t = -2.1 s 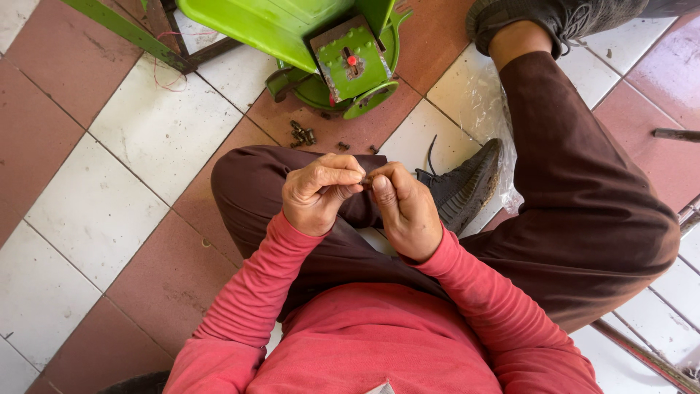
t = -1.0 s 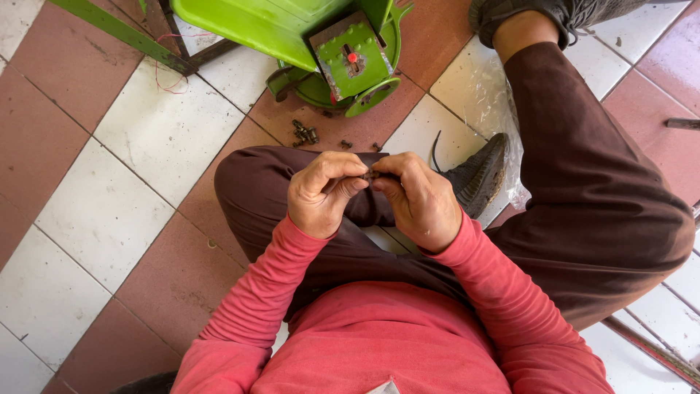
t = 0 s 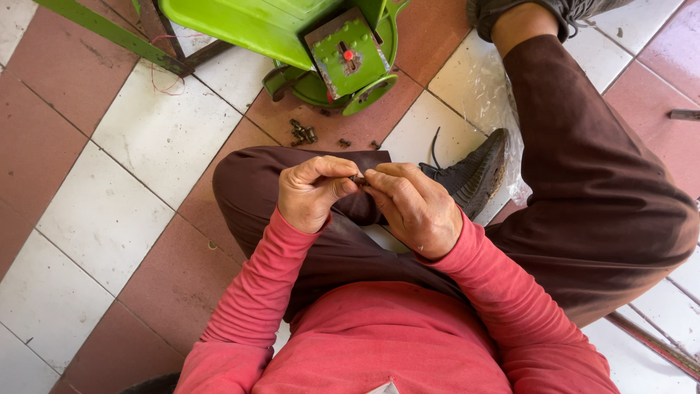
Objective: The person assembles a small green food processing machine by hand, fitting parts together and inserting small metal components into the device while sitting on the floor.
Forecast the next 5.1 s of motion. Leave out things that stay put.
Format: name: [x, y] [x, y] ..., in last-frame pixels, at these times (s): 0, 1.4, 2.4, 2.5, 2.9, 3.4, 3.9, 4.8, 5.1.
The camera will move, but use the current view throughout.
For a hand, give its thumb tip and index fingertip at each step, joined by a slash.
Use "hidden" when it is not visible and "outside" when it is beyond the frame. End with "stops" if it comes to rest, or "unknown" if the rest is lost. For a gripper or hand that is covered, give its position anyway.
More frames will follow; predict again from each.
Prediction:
small dark metal bolt: [360, 180] [376, 186] [381, 185] [371, 183] [383, 190] [383, 191] [362, 186] [318, 176] [308, 172]
left hand: [353, 187]/[350, 173] [373, 194]/[365, 186] [377, 196]/[370, 187] [367, 186]/[360, 176] [383, 197]/[372, 187] [381, 194]/[372, 185] [360, 187]/[349, 179] [312, 181]/[294, 175] [302, 178]/[282, 173]
right hand: [370, 189]/[375, 171] [384, 168]/[386, 209] [392, 173]/[385, 206] [402, 175]/[389, 191] [392, 176]/[387, 191] [389, 171]/[392, 192] [377, 188]/[373, 176] [329, 165]/[333, 175] [319, 156]/[321, 169]

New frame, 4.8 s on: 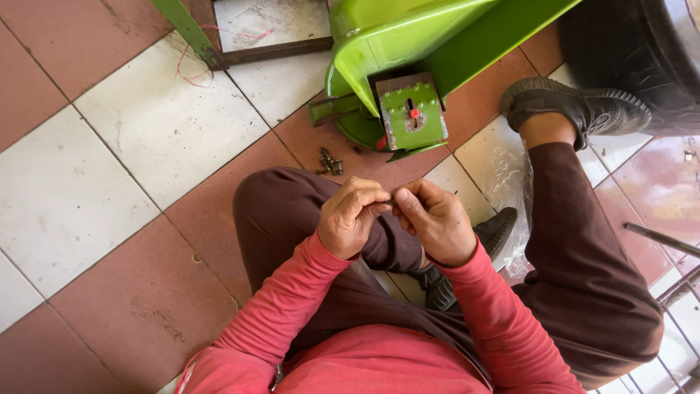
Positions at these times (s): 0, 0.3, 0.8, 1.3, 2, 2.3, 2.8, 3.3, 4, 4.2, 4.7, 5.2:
small dark metal bolt: [392, 200] [386, 193] [380, 183] [378, 180] [379, 175] [377, 169] [375, 157] [402, 111] hidden hidden hidden hidden
small metal nut: hidden hidden [383, 183] [380, 178] [376, 171] [374, 168] [371, 156] [362, 125] hidden hidden hidden hidden
green machine part with hopper: [421, 46] [421, 46] [421, 46] [421, 46] [421, 46] [421, 46] [421, 46] [421, 46] [453, 21] [452, 22] [448, 19] [448, 17]
left hand: [390, 203]/[384, 192] [383, 196]/[374, 186] [379, 186]/[366, 179] [375, 181]/[366, 173] [374, 177]/[365, 169] [374, 172]/[368, 162] [371, 161]/[365, 154] [363, 130]/[362, 126] [375, 72]/[373, 66] stops
right hand: [401, 193]/[395, 203] [399, 183]/[390, 194] [394, 192]/[392, 178] [384, 174]/[376, 170] [390, 173]/[382, 165] [383, 181]/[384, 167] [381, 160]/[375, 148] [407, 113]/[411, 100] [414, 55]/[417, 60] [411, 58]/[414, 61] [406, 55]/[404, 58] [411, 54]/[408, 58]

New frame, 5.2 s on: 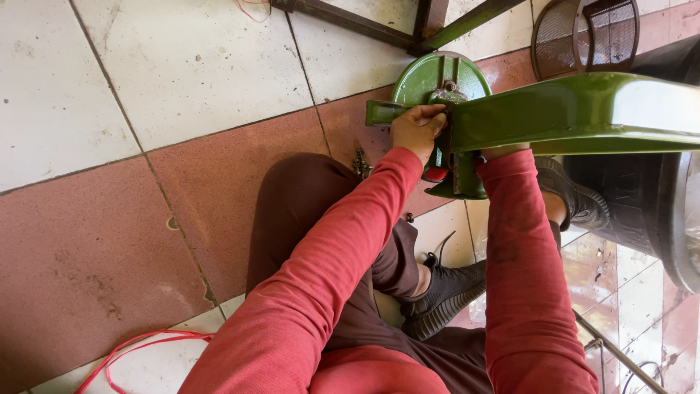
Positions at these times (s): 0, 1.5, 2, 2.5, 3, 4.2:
left hand: [445, 117]/[445, 108] [439, 123]/[438, 115] stops
right hand: [480, 118]/[474, 119] [468, 126]/[466, 123] [468, 127]/[465, 124] stops

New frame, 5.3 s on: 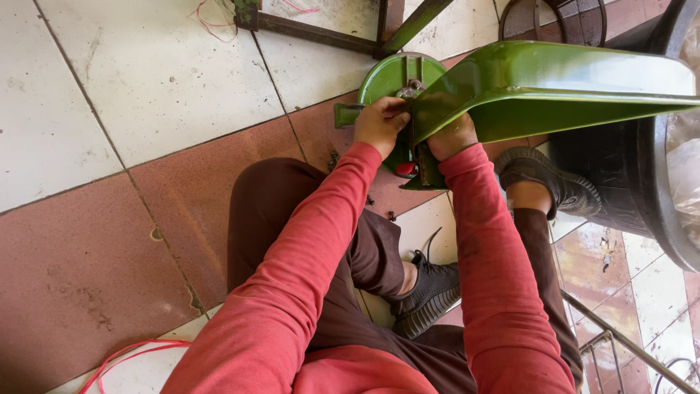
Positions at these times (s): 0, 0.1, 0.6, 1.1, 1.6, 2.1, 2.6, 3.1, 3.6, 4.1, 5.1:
left hand: [408, 113]/[405, 100] [400, 103]/[397, 115] [405, 119]/[393, 98] [403, 110]/[407, 101] [385, 69]/[385, 66] [411, 102]/[404, 113] [409, 101]/[402, 110] [406, 101]/[403, 89] [410, 103]/[402, 112] [409, 104]/[404, 115] [402, 105]/[402, 116]

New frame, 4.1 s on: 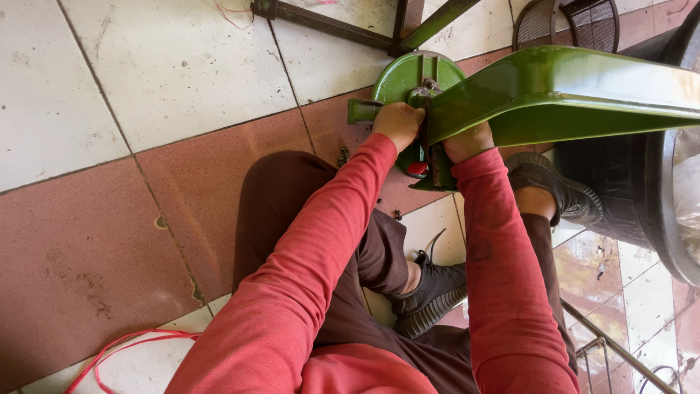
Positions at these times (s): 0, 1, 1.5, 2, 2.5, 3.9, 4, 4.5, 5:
green machine part with hopper: [516, 102] [507, 104] [493, 113] [476, 120] [473, 118] [471, 111] [472, 111] [467, 109] [475, 109]
left hand: [423, 109]/[417, 119] [416, 110]/[415, 120] [396, 110]/[405, 115] [411, 101]/[409, 103] [412, 96]/[408, 96] [400, 101]/[397, 98] [407, 104]/[402, 105] [389, 114]/[387, 113] [389, 119]/[400, 108]
right hand: [441, 119]/[436, 114] [436, 115]/[438, 118] [444, 128]/[443, 115] [438, 129]/[437, 113] [435, 136]/[437, 118] [439, 122]/[434, 111] stops

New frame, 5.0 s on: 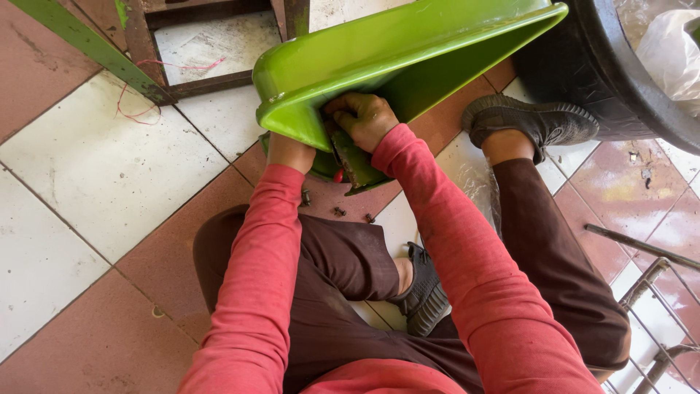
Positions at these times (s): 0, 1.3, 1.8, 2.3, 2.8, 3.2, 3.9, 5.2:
green machine part with hopper: [388, 77] [405, 63] [391, 62] [385, 65] [371, 79] [336, 79] [336, 72] [364, 103]
left hand: [309, 132]/[311, 118] [305, 126]/[305, 114] [316, 122]/[305, 118] [300, 128]/[305, 131] [369, 170]/[368, 163] [386, 103]/[379, 108] [396, 107]/[387, 108] [326, 238]/[315, 222]
right hand: [336, 115]/[329, 108] [326, 101]/[324, 104] [323, 104]/[325, 109] [323, 109]/[325, 116] [418, 126]/[411, 123] [395, 121]/[392, 111] [412, 113]/[404, 104] [347, 216]/[350, 208]

